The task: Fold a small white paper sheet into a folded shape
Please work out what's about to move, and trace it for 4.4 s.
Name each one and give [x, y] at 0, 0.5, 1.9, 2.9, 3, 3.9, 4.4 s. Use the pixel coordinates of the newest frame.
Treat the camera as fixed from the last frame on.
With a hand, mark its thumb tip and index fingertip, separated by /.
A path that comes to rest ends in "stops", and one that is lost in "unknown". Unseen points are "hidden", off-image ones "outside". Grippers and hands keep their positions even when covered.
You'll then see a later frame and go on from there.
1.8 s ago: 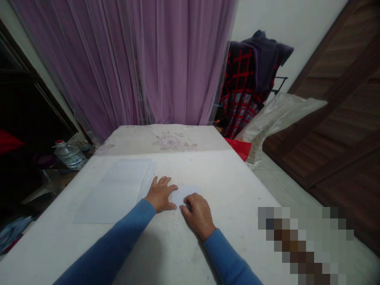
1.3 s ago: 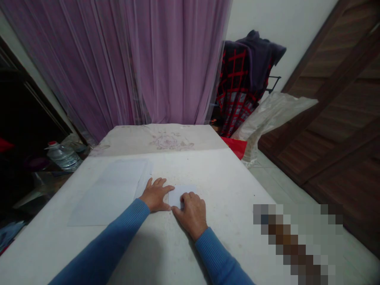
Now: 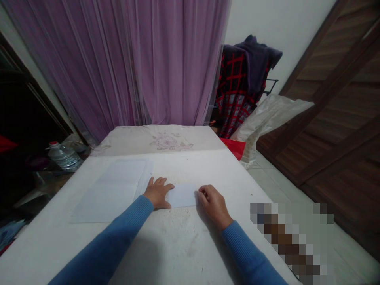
small folded white paper: [182, 195] [182, 195] [182, 195] [182, 195] [182, 195] [184, 198] [188, 203]
left hand: [169, 209]/[173, 187] [170, 207]/[172, 189] [164, 206]/[163, 189] [176, 217]/[179, 208] [176, 217]/[177, 208] [171, 203]/[171, 199] [171, 203]/[172, 198]
right hand: [200, 194]/[197, 194] [188, 201]/[186, 202] [189, 200]/[187, 202] [180, 222]/[182, 206] [180, 222]/[184, 206] [188, 191]/[189, 187] [186, 197]/[188, 193]

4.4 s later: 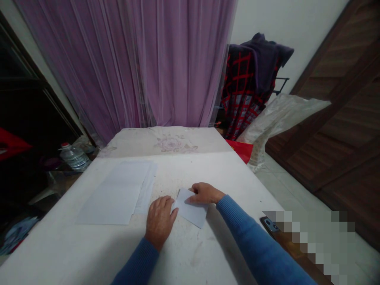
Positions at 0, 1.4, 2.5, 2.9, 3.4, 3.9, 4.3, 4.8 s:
small folded white paper: [192, 208] [183, 191] stops
left hand: [174, 207]/[175, 202] [181, 214]/[181, 203] [179, 211]/[181, 201] [179, 211]/[182, 202] [179, 214]/[179, 202] [183, 214]/[183, 200] [193, 213]/[192, 200] [178, 214]/[178, 203]
right hand: [189, 202]/[192, 198] [194, 204]/[191, 198] [184, 212]/[181, 201] [186, 212]/[183, 200] [193, 208]/[193, 197] [195, 207]/[197, 198] [198, 207]/[196, 198] [198, 207]/[197, 198]

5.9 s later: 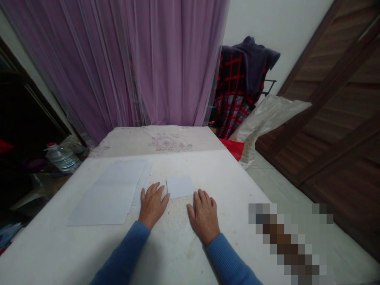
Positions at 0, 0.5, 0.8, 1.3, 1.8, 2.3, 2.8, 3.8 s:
small folded white paper: [180, 187] [180, 187] [183, 188] [181, 197] [183, 182] [183, 193] [181, 190] [179, 189]
left hand: [165, 194]/[164, 187] [170, 195]/[171, 191] [171, 198]/[177, 195] [174, 205]/[182, 202] [179, 190]/[188, 185] [177, 211]/[179, 204] [174, 207]/[177, 203] [174, 207]/[176, 203]
right hand: [191, 204]/[195, 192] [191, 204]/[194, 192] [193, 204]/[197, 189] [194, 215]/[187, 205] [197, 198]/[189, 195] [196, 213]/[188, 205] [194, 202]/[192, 206] [193, 197]/[194, 203]

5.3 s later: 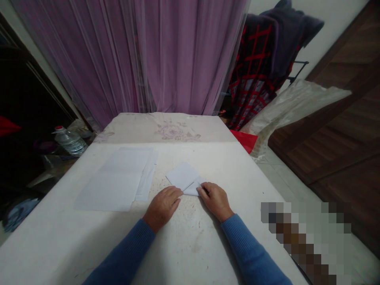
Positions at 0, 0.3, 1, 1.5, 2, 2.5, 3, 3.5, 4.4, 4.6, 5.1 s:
small folded white paper: [185, 180] [189, 178] [195, 183] [195, 186] [189, 172] [192, 185] [190, 182] stops
left hand: [179, 199]/[184, 194] [177, 195]/[179, 188] [182, 187]/[182, 180] [179, 186]/[181, 177] [177, 183]/[183, 180] [186, 201]/[188, 198] [184, 199]/[187, 196] [184, 199]/[187, 196] [185, 200]/[189, 195] stops
right hand: [199, 188]/[200, 192] [202, 185]/[203, 191] [185, 195]/[185, 202] [188, 197]/[188, 201] [201, 187]/[196, 186] [208, 203]/[203, 200] [203, 189]/[202, 192] [202, 185]/[202, 188] stops

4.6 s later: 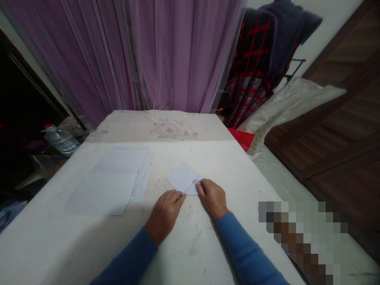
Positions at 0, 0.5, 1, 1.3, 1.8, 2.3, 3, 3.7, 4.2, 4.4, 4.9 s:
left hand: [181, 202]/[187, 197] [180, 203]/[187, 197] [180, 203]/[186, 198] [180, 200]/[184, 199] [180, 196]/[181, 198] [178, 200]/[183, 198] [178, 201]/[183, 198] [183, 197]/[182, 198] [179, 201]/[179, 203] stops
right hand: [198, 184]/[200, 187] [198, 184]/[200, 187] [199, 188]/[200, 187] [205, 198]/[202, 199] [202, 192]/[201, 194] [202, 190]/[202, 191] [202, 191]/[203, 192] [205, 195]/[203, 193] [204, 198]/[202, 200] [203, 195]/[202, 199] [202, 194]/[202, 194]

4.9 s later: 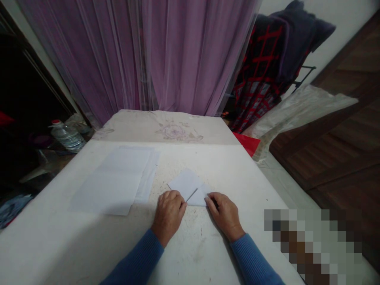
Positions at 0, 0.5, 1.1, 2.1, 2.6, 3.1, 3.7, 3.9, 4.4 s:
small folded white paper: [189, 188] [189, 188] [189, 188] [189, 187] [188, 189] [189, 189] [187, 171] [179, 174] [180, 180]
left hand: [184, 203]/[183, 207] [185, 202]/[184, 206] [184, 202]/[184, 206] [184, 202]/[184, 205] [181, 202]/[183, 205] [183, 203]/[183, 206] [175, 181]/[177, 181] [170, 185]/[173, 186] [167, 198]/[174, 195]
right hand: [207, 198]/[207, 199] [207, 198]/[207, 202] [207, 198]/[207, 201] [207, 197]/[208, 201] [206, 197]/[206, 201] [204, 198]/[205, 201] [206, 180]/[202, 178] [197, 185]/[191, 182] [197, 190]/[190, 188]

